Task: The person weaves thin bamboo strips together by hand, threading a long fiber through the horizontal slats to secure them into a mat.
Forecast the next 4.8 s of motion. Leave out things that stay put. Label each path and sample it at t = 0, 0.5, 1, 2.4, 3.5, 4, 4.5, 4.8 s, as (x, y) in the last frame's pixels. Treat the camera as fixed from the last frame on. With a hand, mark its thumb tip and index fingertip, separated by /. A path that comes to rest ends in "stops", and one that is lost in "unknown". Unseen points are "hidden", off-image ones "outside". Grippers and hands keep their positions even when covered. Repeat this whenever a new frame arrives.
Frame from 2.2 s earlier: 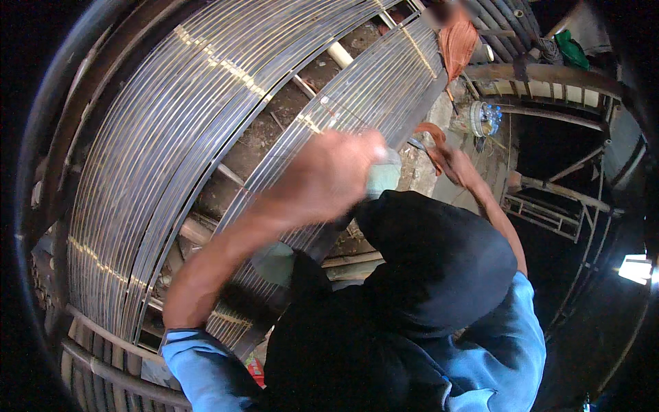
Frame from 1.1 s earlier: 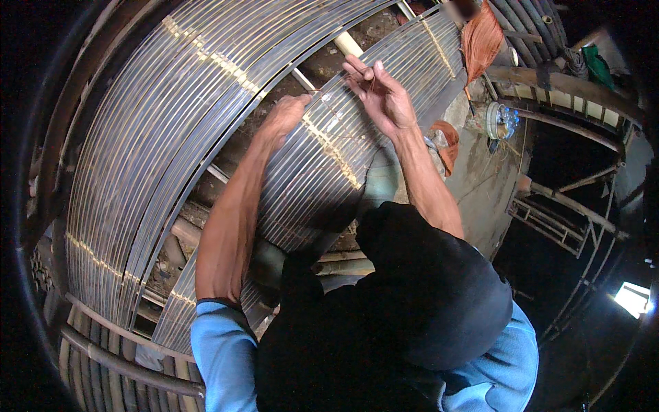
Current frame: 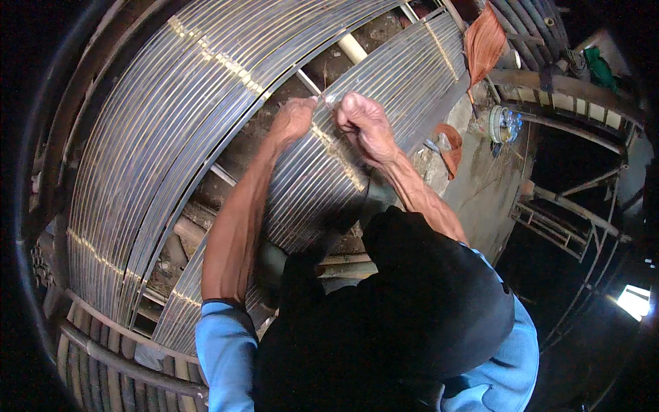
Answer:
thin orange binding fiber: (327, 102) (342, 106) (335, 117) (358, 128) hidden hidden hidden hidden
thin orange binding fiber: hidden hidden hidden hidden hidden hidden (413, 47) (448, 18)
left hand: (313, 96)/(309, 111) (321, 117)/(320, 111) (324, 131)/(324, 122) unknown
right hand: (338, 101)/(339, 122) (353, 107)/(357, 103) (344, 107)/(348, 107) (504, 133)/(505, 127) (420, 14)/(423, 18) (422, 20)/(427, 13) (419, 45)/(422, 48) (462, 12)/(452, 12)

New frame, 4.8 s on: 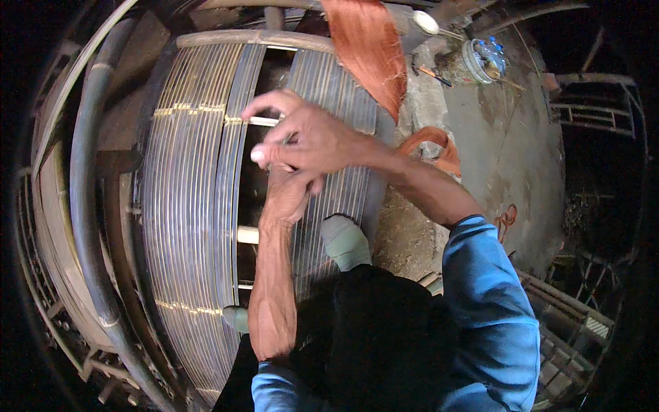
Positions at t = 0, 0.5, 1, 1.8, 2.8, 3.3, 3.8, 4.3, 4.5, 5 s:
thin orange binding fiber: (270, 157) (269, 122) (266, 106) (271, 113) (365, 149) (280, 133) (291, 127) (283, 124) (284, 122) (271, 144)
left hand: (316, 160)/(317, 151) (261, 200)/(259, 198) (271, 135)/(275, 128) (158, 61)/(186, 57) (433, 249)/(437, 243) (267, 143)/(260, 141) (279, 134)/(283, 135) (281, 136)/(281, 142) (282, 135)/(282, 139) (245, 172)/(238, 165)
right hand: (263, 155)/(265, 146) (277, 75)/(274, 73) (283, 116)/(278, 117) (328, 148)/(313, 127) (371, 127)/(373, 118) (298, 135)/(301, 129) (302, 126)/(315, 130) (300, 83)/(288, 95) (305, 76)/(298, 91) (314, 98)/(313, 113)

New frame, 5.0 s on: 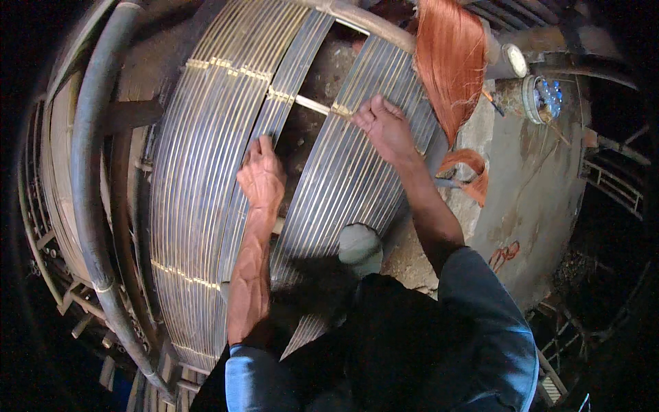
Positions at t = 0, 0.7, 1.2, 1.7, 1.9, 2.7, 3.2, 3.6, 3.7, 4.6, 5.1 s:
thin orange binding fiber: (314, 132) (323, 139) (311, 126) (314, 113) (306, 92) (331, 85) (269, 121) (432, 155) (425, 159) (384, 155) (327, 106)
left hand: (276, 152)/(271, 145) (297, 160)/(297, 168) (306, 136)/(320, 124) (285, 161)/(280, 160) (301, 117)/(293, 122) (329, 90)/(335, 95) (59, 133)/(53, 127) (158, 80)/(177, 74) (177, 79)/(197, 79) (419, 222)/(420, 219) (315, 117)/(316, 109)
right hand: (375, 96)/(370, 112) (353, 102)/(341, 116) (295, 138)/(287, 123) (342, 64)/(333, 57) (319, 90)/(305, 87) (338, 83)/(332, 65) (502, 144)/(499, 140) (598, 256)/(596, 242) (601, 289)/(599, 290) (356, 122)/(363, 136) (351, 80)/(342, 101)

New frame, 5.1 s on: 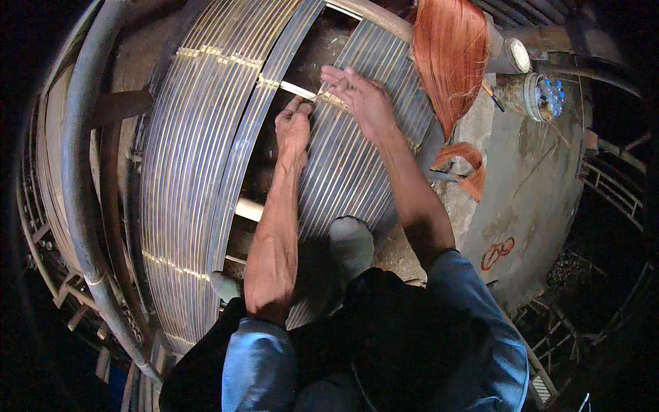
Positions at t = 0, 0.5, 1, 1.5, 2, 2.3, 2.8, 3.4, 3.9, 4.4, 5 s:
thin orange binding fiber: hidden hidden hidden hidden (286, 265) (249, 294) (236, 246) (256, 222) (234, 250) (307, 206) (360, 221)
long thin bamboo strip: hidden hidden hidden (248, 257) (235, 297) stops
left hand: (309, 105)/(311, 97) (312, 107)/(311, 110) (310, 114)/(309, 110) (153, 251)/(149, 235) (226, 341)/(222, 334) (260, 315)/(262, 289) (227, 306)/(230, 305) (243, 243)/(244, 238) (202, 281)/(214, 279) (182, 298)/(192, 299) (259, 301)/(266, 300)
right hand: (348, 67)/(337, 89) (339, 55)/(352, 72) (408, 104)/(403, 104) (251, 235)/(244, 236) (259, 280)/(257, 274) (213, 327)/(208, 319) (245, 240)/(238, 228) (245, 239)/(250, 233) (223, 293)/(204, 273) (540, 165)/(529, 152) (568, 248)/(574, 243)

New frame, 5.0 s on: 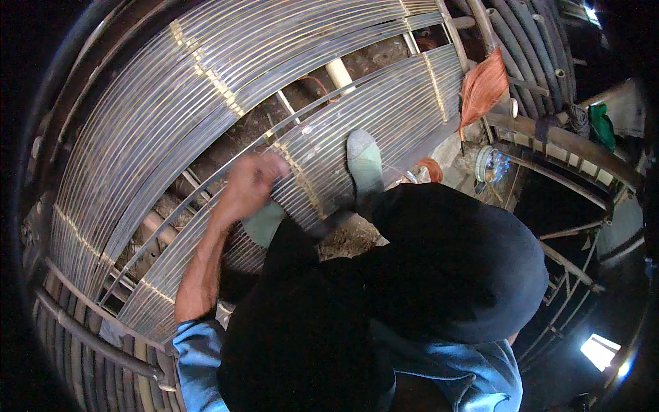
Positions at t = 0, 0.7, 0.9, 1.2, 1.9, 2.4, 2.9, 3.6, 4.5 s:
thin orange binding fiber: (345, 175) (263, 255) (258, 259) (276, 244) (283, 207) (268, 194) (293, 115) (309, 105) (311, 107)
long thin bamboo strip: (276, 129) (276, 129) (276, 129) (276, 129) (279, 132) (277, 129) (260, 144) stops
left hand: (274, 169)/(281, 173) (265, 283)/(266, 288) (242, 285)/(258, 289) (219, 277)/(243, 295) (278, 241)/(286, 262) (223, 264)/(237, 272) (278, 115)/(268, 131) (303, 107)/(305, 109) (300, 115)/(299, 113)
right hand: (510, 241)/(513, 241) (288, 101)/(279, 98) (289, 103)/(283, 107) (289, 102)/(281, 104) (300, 116)/(300, 112) (292, 115)/(300, 114) (297, 95)/(301, 93) (320, 106)/(304, 90) (326, 105)/(325, 102)

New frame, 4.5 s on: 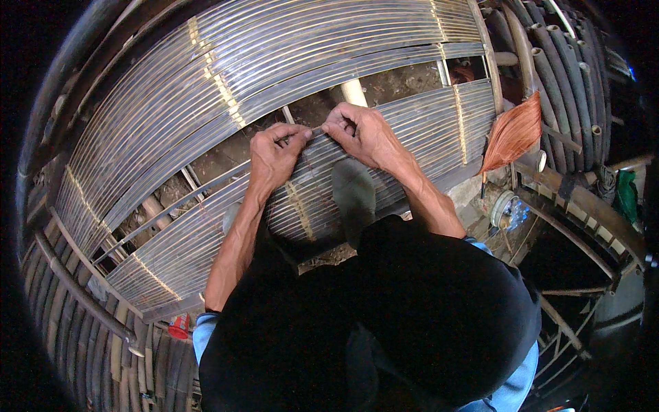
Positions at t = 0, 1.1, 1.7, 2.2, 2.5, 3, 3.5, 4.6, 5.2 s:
thin orange binding fiber: (317, 129) (315, 129) (309, 133) (304, 133) (302, 133) (302, 133) (305, 134) (299, 161) (300, 158)
left hand: (305, 135)/(306, 132) (302, 135)/(299, 130) (301, 137)/(303, 131) (303, 138)/(295, 120) (300, 137)/(288, 116) (297, 134)/(291, 117) (297, 137)/(299, 134) (274, 152)/(283, 180) (298, 164)/(303, 171)
right hand: (331, 130)/(332, 126) (330, 120)/(324, 126) (313, 136)/(317, 133) (310, 136)/(309, 132) (308, 135)/(310, 128) (308, 135)/(309, 131) (311, 127)/(308, 125) (315, 151)/(311, 154) (306, 159)/(303, 151)

